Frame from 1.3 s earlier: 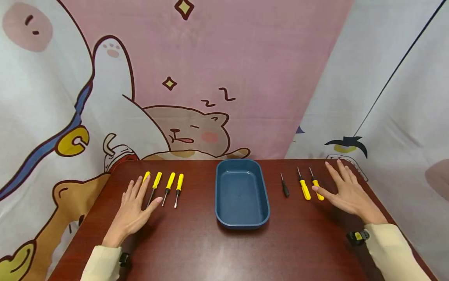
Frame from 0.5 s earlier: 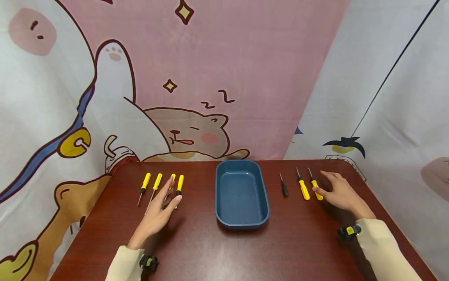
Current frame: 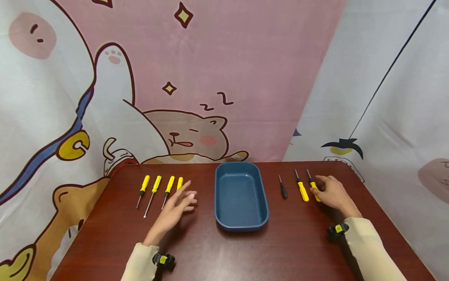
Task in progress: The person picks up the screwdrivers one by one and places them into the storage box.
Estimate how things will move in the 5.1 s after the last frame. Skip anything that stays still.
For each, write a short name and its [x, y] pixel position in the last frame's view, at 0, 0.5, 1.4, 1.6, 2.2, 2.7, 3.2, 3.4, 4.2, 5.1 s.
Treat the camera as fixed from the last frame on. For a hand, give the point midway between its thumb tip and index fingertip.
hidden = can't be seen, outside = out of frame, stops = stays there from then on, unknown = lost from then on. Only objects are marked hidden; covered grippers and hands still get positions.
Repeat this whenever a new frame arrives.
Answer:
yellow-handled screwdriver: [314, 186] [313, 185] [313, 184] [314, 184] [314, 184] [313, 183] [308, 182] [307, 181] [295, 179] [281, 181]
left hand: [197, 189] [212, 194] [220, 197] stops
right hand: [319, 184] [318, 185] [321, 185] [321, 185] [321, 184] [319, 184] [315, 181] [313, 181] [301, 177] [287, 179]

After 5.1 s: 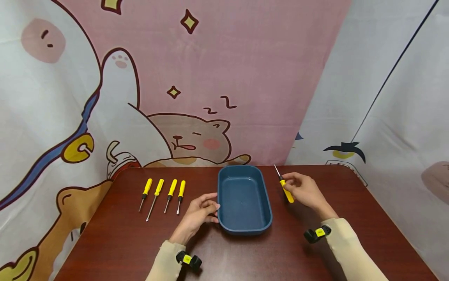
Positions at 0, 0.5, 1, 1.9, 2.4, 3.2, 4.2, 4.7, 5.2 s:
yellow-handled screwdriver: [283, 183] [277, 182] [270, 181] [257, 183] [250, 184] [240, 189] [233, 193] [231, 194] [228, 198]
right hand: [289, 182] [282, 181] [276, 180] [262, 181] [255, 183] [243, 189] [236, 192] [235, 194] [232, 197]

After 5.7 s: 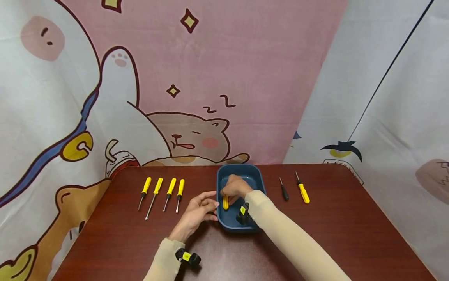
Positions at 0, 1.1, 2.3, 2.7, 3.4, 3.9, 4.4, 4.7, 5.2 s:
right hand: [229, 196] [227, 193] [227, 187] [231, 185] [245, 172] [259, 168] [270, 169] [279, 169] [292, 173]

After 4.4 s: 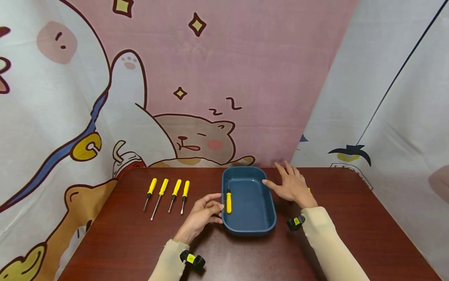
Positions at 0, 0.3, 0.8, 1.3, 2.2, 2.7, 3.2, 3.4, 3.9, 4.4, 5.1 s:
yellow-handled screwdriver: [309, 190] [309, 190] [309, 190] [309, 190] [307, 189] [307, 189] [307, 189] [306, 187] [303, 186] [300, 185] [294, 182]
right hand: [276, 172] [285, 172] [298, 176] [307, 183] [313, 190] [314, 191] [314, 190] [312, 188] [308, 186] [305, 184] [300, 182]

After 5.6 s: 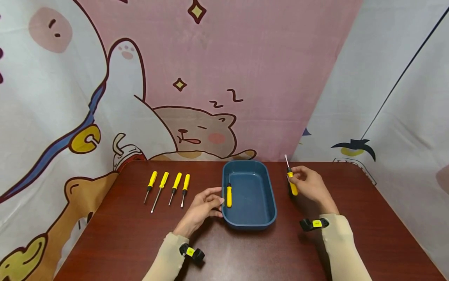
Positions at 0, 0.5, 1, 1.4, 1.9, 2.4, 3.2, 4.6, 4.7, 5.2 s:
yellow-handled screwdriver: [290, 176] [286, 175] [279, 176] [271, 178] [265, 180] [260, 180] [255, 179] [242, 186] [241, 185] [238, 187]
right hand: [297, 175] [291, 174] [284, 175] [277, 178] [270, 180] [265, 180] [259, 179] [248, 187] [247, 187] [243, 188]

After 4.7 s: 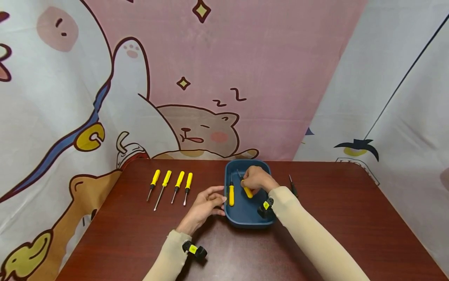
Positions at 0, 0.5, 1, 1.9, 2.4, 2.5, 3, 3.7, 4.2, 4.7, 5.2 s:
yellow-handled screwdriver: [244, 184] [240, 186] [239, 188] stops
right hand: [250, 186] [246, 187] [243, 188] [241, 189] [243, 188] [243, 188] [242, 183] [239, 178] [246, 174] [255, 174] [267, 172]

